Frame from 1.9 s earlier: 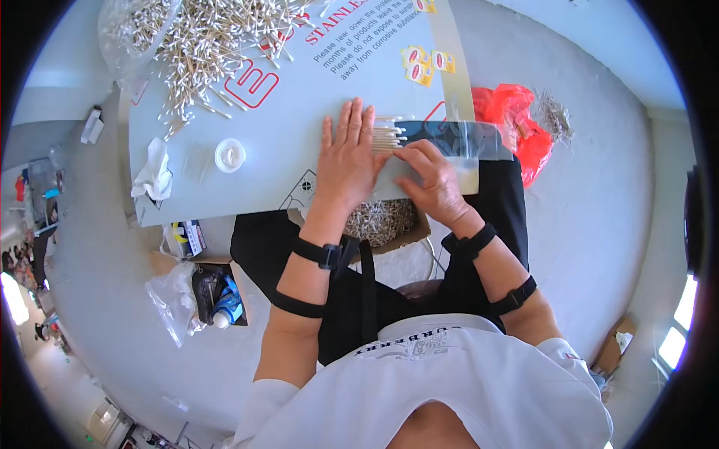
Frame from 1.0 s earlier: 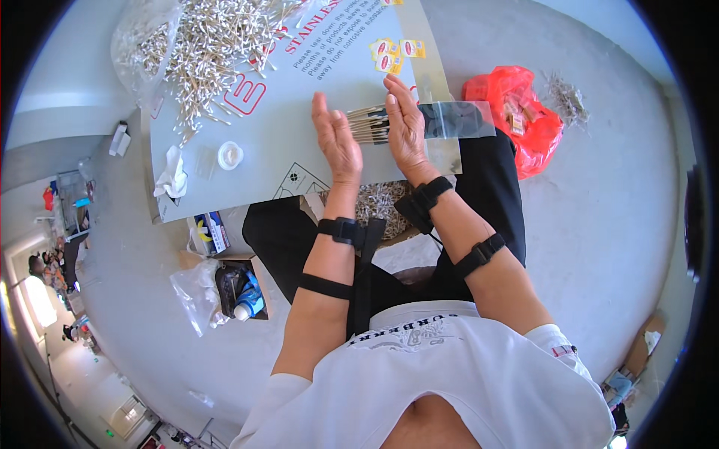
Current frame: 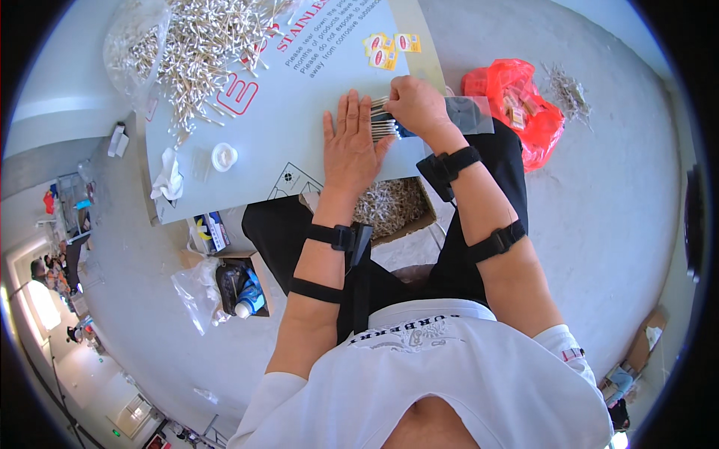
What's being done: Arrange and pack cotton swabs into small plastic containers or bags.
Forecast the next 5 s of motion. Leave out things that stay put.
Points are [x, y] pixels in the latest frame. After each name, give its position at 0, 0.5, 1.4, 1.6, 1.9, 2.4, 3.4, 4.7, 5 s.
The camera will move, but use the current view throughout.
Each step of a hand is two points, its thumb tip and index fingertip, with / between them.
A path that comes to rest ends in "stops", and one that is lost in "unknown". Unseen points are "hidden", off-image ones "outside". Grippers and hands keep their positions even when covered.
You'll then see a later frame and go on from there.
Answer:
bunch of cotton swabs: [379, 119] [381, 118] [384, 121] [382, 122] [385, 122] [383, 126] [389, 120] [402, 120] [404, 120]
small clear plastic bag: [463, 116] [463, 116] [463, 116] [463, 116] [463, 116] [463, 116] [463, 116] [479, 113] [486, 112]
left hand: [388, 135]/[365, 98] [387, 136]/[367, 98] [348, 108]/[337, 86] [354, 124]/[333, 96] [381, 144]/[355, 106] [341, 113]/[324, 91] [370, 104]/[353, 82] [411, 148]/[391, 106] [415, 147]/[392, 104]
right hand: [398, 99]/[399, 102] [397, 108]/[398, 106] [419, 89]/[408, 76] [424, 96]/[416, 78] [412, 100]/[403, 86] [406, 98]/[401, 84] [404, 87]/[397, 74] [430, 121]/[431, 120] [432, 116]/[434, 111]

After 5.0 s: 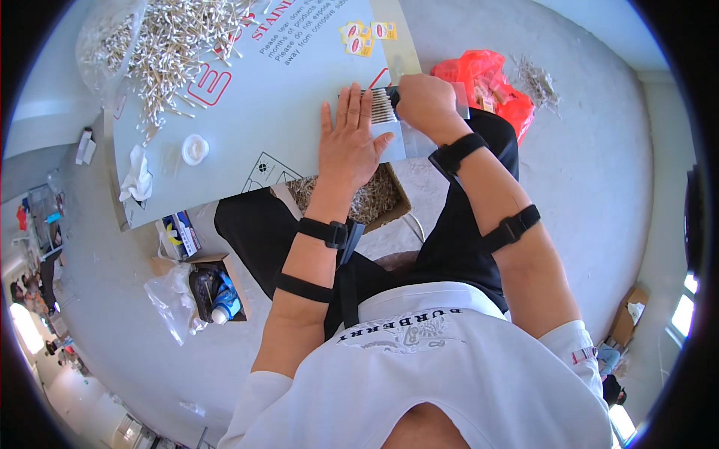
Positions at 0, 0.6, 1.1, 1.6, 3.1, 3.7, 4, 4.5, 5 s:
bunch of cotton swabs: [379, 106] [396, 103] [402, 104] [409, 101] stops
small clear plastic bag: [458, 99] [419, 98] [452, 91] [432, 99] stops
yellow paper label: [359, 46] [359, 46] [359, 46] [359, 46] [350, 53] [391, 103] [399, 98] [392, 102] [391, 98]
left hand: [390, 132]/[366, 91] [409, 130]/[384, 89] [422, 130]/[405, 86] [392, 89]/[368, 64] [348, 60]/[343, 63] [382, 101]/[374, 121] [388, 97]/[377, 112] [378, 110]/[376, 126] [377, 103]/[383, 123]
right hand: [406, 102]/[408, 98] [411, 103]/[416, 105] [406, 101]/[410, 104] [431, 90]/[424, 94] [422, 95]/[418, 95] stops

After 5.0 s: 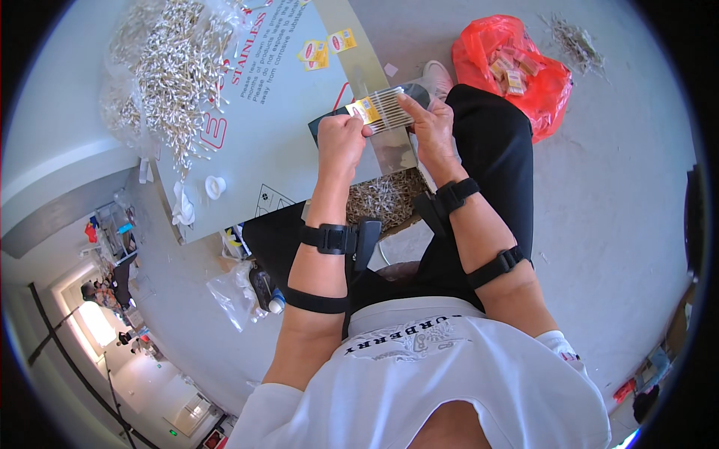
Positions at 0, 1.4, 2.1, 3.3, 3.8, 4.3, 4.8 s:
bunch of cotton swabs: [386, 110] [389, 110] [384, 110] [348, 119] [359, 112] stops
small clear plastic bag: [399, 104] [401, 105] [397, 105] [358, 116] [380, 106] stops
yellow paper label: [364, 111] [385, 107] [385, 106] hidden [370, 109] stops
left hand: [358, 117]/[369, 136] [394, 132]/[362, 90] [395, 145]/[346, 111] [257, 108]/[226, 102] [231, 83]/[220, 82] [206, 105]/[184, 99] [195, 77]/[184, 71]
right hand: [399, 96]/[399, 95] [421, 105]/[427, 115] [413, 100]/[424, 116] [371, 101]/[373, 98] [289, 110]/[294, 108] [241, 80]/[235, 50] [197, 81]/[186, 74]

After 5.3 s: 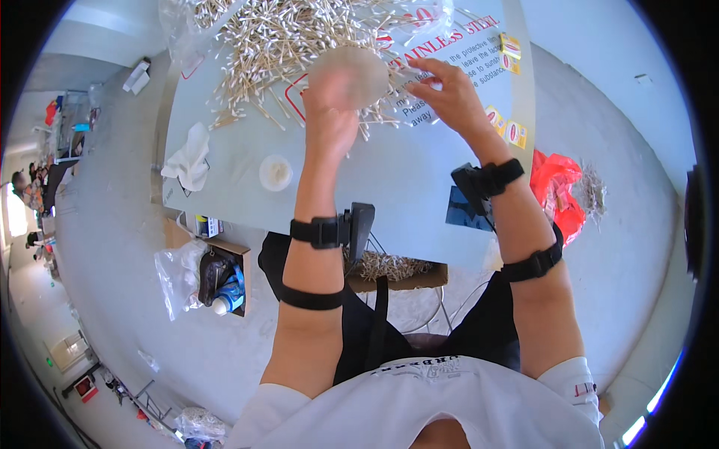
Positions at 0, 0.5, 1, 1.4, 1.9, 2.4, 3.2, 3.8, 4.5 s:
bunch of cotton swabs: hidden hidden hidden [403, 170] [419, 186] [415, 186] [409, 183] [414, 184] [419, 189]
left hand: [343, 95]/[348, 70] [356, 144]/[361, 118] [379, 150]/[379, 131] [388, 173]/[388, 166] [409, 189]/[408, 179] [408, 199]/[407, 179] [386, 188]/[379, 152] [406, 188]/[406, 149] [421, 213]/[409, 166]
right hand: [410, 86]/[408, 63] [470, 141]/[471, 123] [467, 153]/[471, 145] [422, 165]/[426, 160] [425, 112]/[432, 113] [441, 142]/[445, 140] [449, 131]/[454, 131] [443, 216]/[458, 189] [398, 95]/[419, 84]

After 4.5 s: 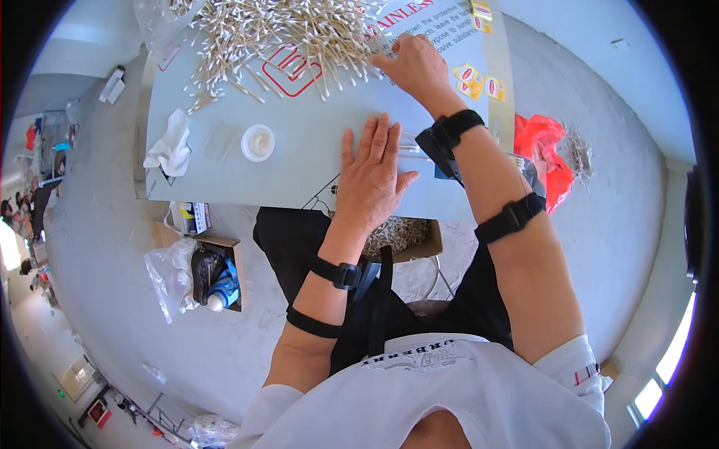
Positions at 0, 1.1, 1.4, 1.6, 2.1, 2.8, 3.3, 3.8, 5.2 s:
bunch of cotton swabs: [407, 148] [408, 144] [408, 141] [407, 139] [407, 137] [415, 137] [417, 136] [416, 135] [407, 138]
left hand: [411, 174]/[394, 126] [410, 170]/[393, 122] [410, 173]/[394, 123] [411, 174]/[393, 126] [413, 170]/[391, 119] [422, 165]/[406, 119] [423, 164]/[406, 118] [422, 165]/[406, 118] [406, 157]/[396, 113]
right hand: [377, 60]/[398, 50] [418, 113]/[420, 106] [397, 67]/[406, 59] [395, 63]/[407, 60] [426, 96]/[423, 96] [375, 71]/[385, 67] [410, 84]/[419, 80] [421, 83]/[426, 84] [436, 123]/[431, 108]

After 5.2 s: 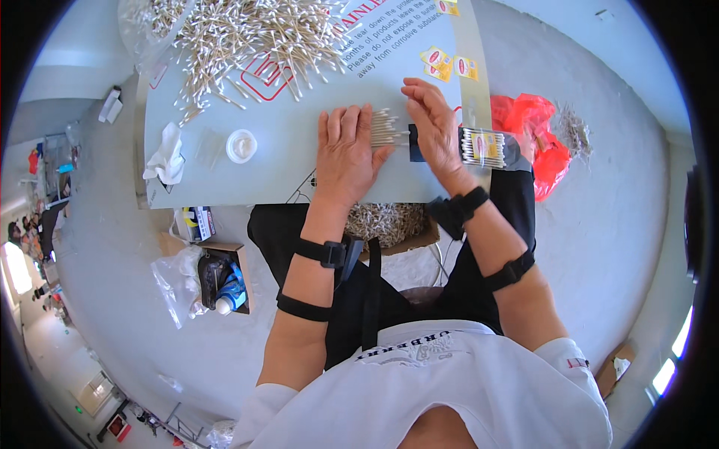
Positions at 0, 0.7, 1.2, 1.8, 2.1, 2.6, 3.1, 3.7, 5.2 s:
small clear plastic bag: [497, 149] [497, 149] [497, 149] [497, 149] [497, 149] [497, 149] [497, 149] [512, 154] [476, 146]
yellow paper label: [484, 146] [484, 146] [484, 146] [484, 146] [484, 146] [484, 146] hidden hidden [468, 142]
bunch of cotton swabs: [381, 128] [420, 141] [408, 142] [421, 141] [423, 145] [423, 141] [425, 140] [430, 143] [468, 146]
left hand: [383, 147]/[367, 106] [409, 120]/[410, 104] [380, 119]/[376, 94] [421, 162]/[402, 118] [425, 168]/[404, 119] [395, 120]/[377, 91] [416, 151]/[396, 106] [431, 171]/[419, 123] [456, 128]/[439, 99]
right hand: [407, 110]/[400, 96] [440, 119]/[433, 103] [439, 123]/[431, 104] [461, 122]/[457, 108] [452, 131]/[451, 114] [449, 121]/[445, 104] [446, 148]/[452, 111] [449, 153]/[451, 122] [488, 129]/[476, 129]

